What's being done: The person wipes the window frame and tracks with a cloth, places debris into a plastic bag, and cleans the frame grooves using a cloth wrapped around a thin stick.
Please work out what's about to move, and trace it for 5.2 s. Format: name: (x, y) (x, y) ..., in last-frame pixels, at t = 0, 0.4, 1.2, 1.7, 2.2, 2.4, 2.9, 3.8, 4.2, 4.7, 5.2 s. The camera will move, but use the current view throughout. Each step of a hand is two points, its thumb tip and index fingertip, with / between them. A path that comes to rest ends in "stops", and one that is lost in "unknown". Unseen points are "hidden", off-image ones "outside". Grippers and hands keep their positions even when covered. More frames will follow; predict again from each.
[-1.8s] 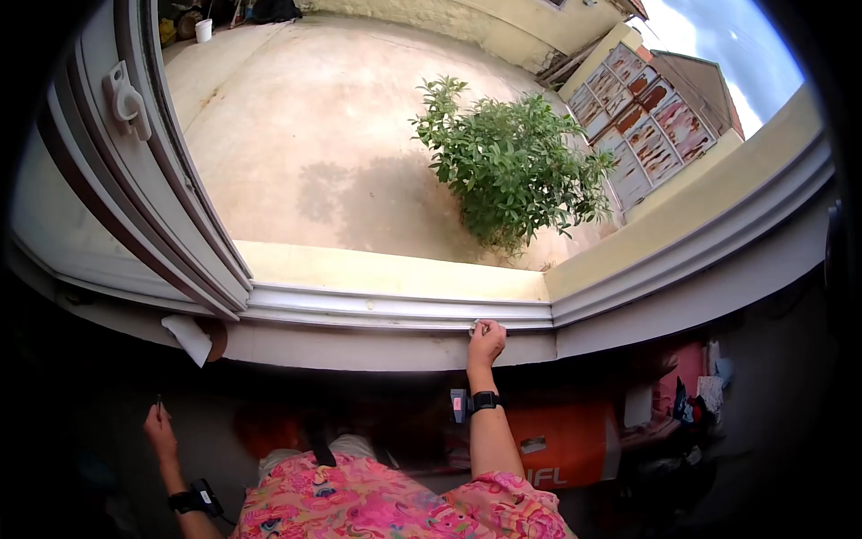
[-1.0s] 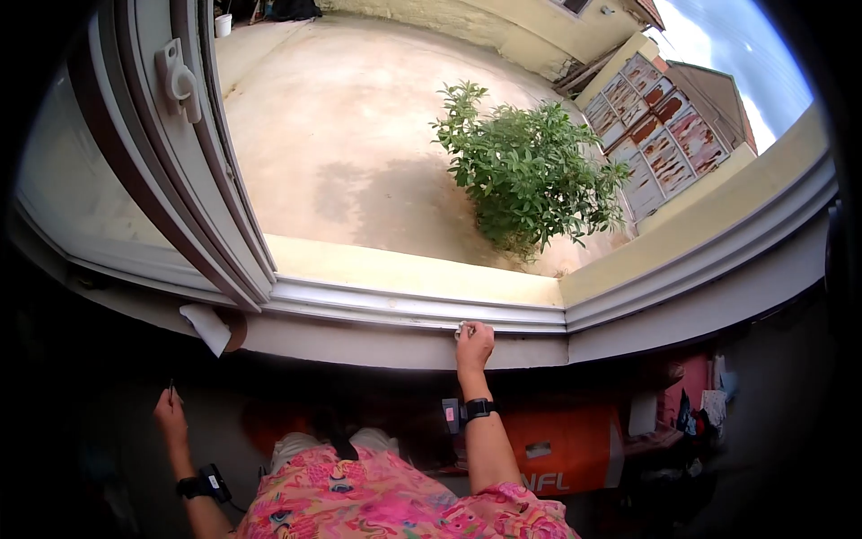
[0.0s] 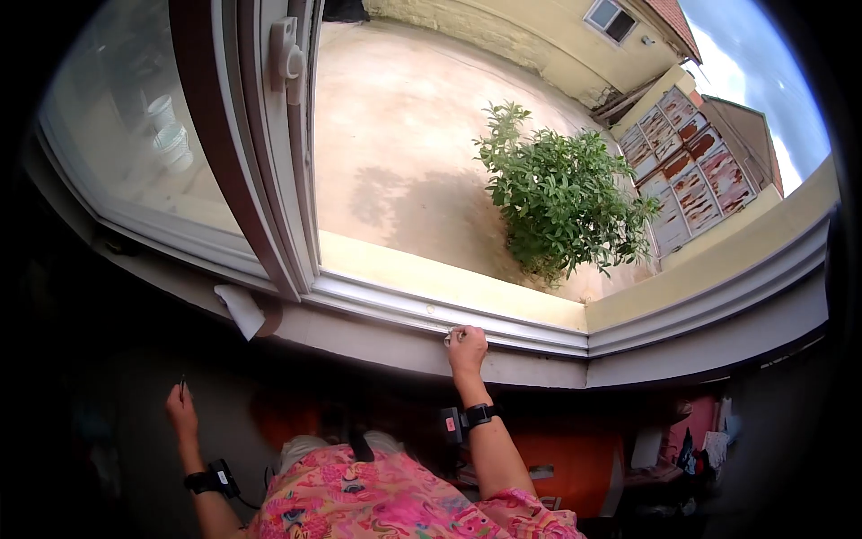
dirty white cloth: (451, 336) (433, 331) (371, 315) (358, 311) (353, 309) (329, 302) (321, 283) (341, 324) (318, 330) (277, 348) (214, 375)
thin metal stick: (182, 387) (179, 393) (175, 409) (176, 418) (175, 421) (177, 414) (176, 424) (204, 371) (301, 333) (238, 331) (180, 358)
left hand: (182, 385)/(185, 396) (179, 389)/(183, 401) (174, 405)/(178, 413) (176, 415)/(179, 423) (175, 420)/(178, 427) (176, 412)/(178, 419) (175, 422)/(179, 429) (209, 368)/(216, 371) (306, 338)/(301, 324) (252, 351)/(253, 349) (198, 362)/(203, 369)
right hand: (453, 330)/(456, 332) (434, 326)/(438, 326) (375, 309)/(379, 312) (361, 305)/(367, 309) (354, 303)/(360, 307) (335, 298)/(341, 303) (315, 295)/(320, 297) (347, 320)/(347, 316) (332, 336)/(335, 322) (299, 333)/(300, 338) (226, 369)/(232, 367)

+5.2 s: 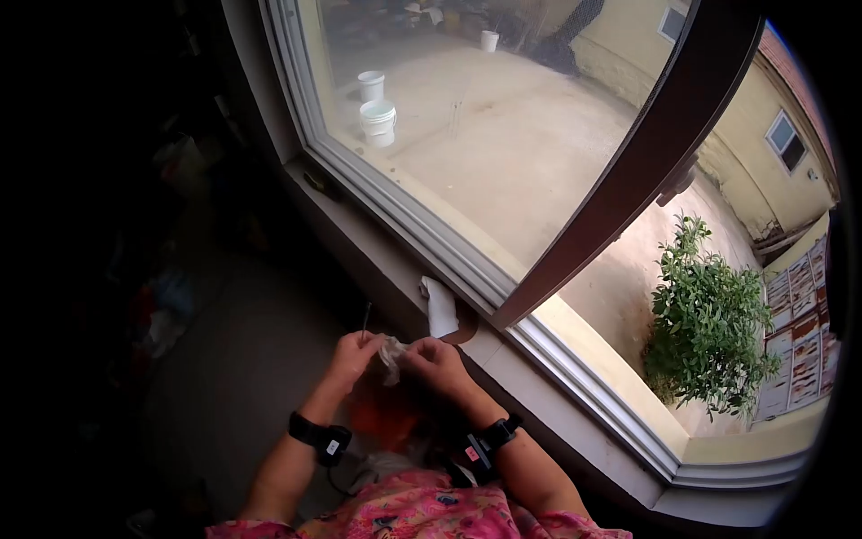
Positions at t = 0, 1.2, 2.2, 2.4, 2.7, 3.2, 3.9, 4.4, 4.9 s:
dirty white cloth: (391, 356) (451, 365) (533, 375) (534, 374) (541, 380) (535, 397) (518, 408) (536, 402) (534, 402)
thin metal stick: (365, 323) (557, 402) (553, 411) (550, 412) (600, 412) (577, 403) (525, 414) hidden hidden
left hand: (384, 338)/(382, 345) (446, 369)/(440, 363) (529, 365)/(524, 374) (532, 362)/(525, 372) (540, 368)/(534, 379) (536, 397)/(537, 394) (520, 405)/(526, 404) (543, 387)/(545, 392) (530, 404)/(536, 398)
right hand: (407, 356)/(411, 357) (581, 426)/(575, 426) (567, 441)/(566, 438) (563, 442)/(561, 441) (585, 415)/(578, 414) (556, 404)/(555, 409) (531, 425)/(530, 403) (559, 426)/(560, 403) (540, 417)/(542, 401)

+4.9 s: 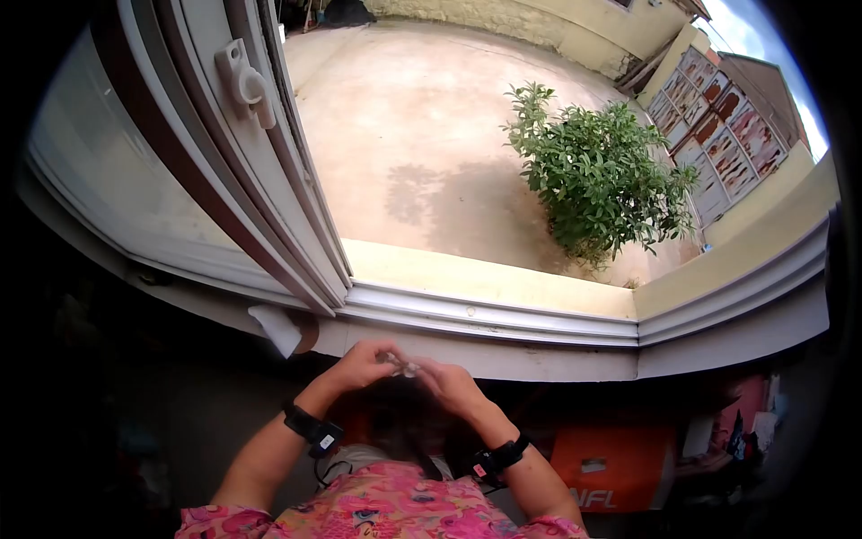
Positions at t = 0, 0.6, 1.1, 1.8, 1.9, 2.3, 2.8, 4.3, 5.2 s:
dirty white cloth: (403, 365) (385, 349) (387, 338) (394, 348) (402, 332) (366, 292) (356, 294) (358, 290) (365, 294)
thin metal stick: hidden (466, 390) (464, 387) (474, 389) (481, 359) (432, 307) (423, 310) hidden (386, 293)
left hand: (399, 369)/(404, 359) (386, 345)/(392, 341) (394, 343)/(389, 327) (391, 347)/(398, 338) (386, 350)/(388, 338) (351, 347)/(348, 342) stops
right hand: (418, 376)/(412, 359) (405, 365)/(402, 340) (410, 354)/(405, 336) (409, 358)/(405, 345) (420, 338)/(417, 326) (382, 297)/(383, 298) (370, 297)/(372, 300) (366, 292)/(367, 294) (395, 302)/(387, 291)

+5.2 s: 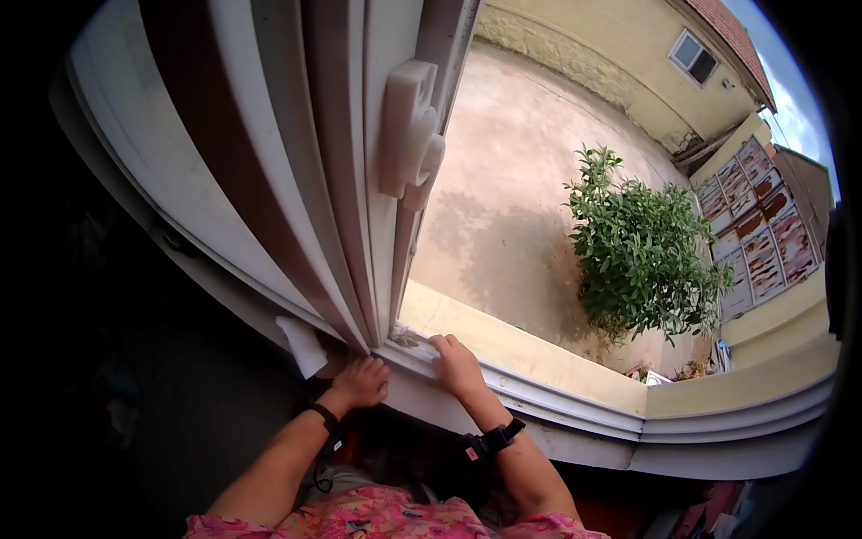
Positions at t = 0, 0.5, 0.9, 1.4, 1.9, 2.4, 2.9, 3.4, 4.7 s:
dirty white cloth: (409, 340) (406, 340) (416, 340) (423, 348) (422, 351) (413, 364) (417, 356) (398, 340) (416, 353)
thin metal stick: (431, 345) (419, 345) (437, 346) (445, 351) (446, 365) (444, 372) (446, 363) (417, 344) (442, 354)
left hand: (383, 383)/(382, 375) (383, 382)/(382, 375) (383, 382)/(382, 376) (383, 382)/(383, 375) (391, 381)/(387, 366) (401, 374)/(402, 359) (414, 368)/(418, 361) (384, 377)/(378, 378) (387, 376)/(381, 371)
right hand: (437, 356)/(432, 343) (429, 358)/(423, 349) (443, 354)/(437, 352) (447, 358)/(443, 357) (453, 371)/(448, 365) (461, 382)/(453, 376) (462, 371)/(457, 366) (434, 351)/(425, 346) (459, 364)/(449, 356)

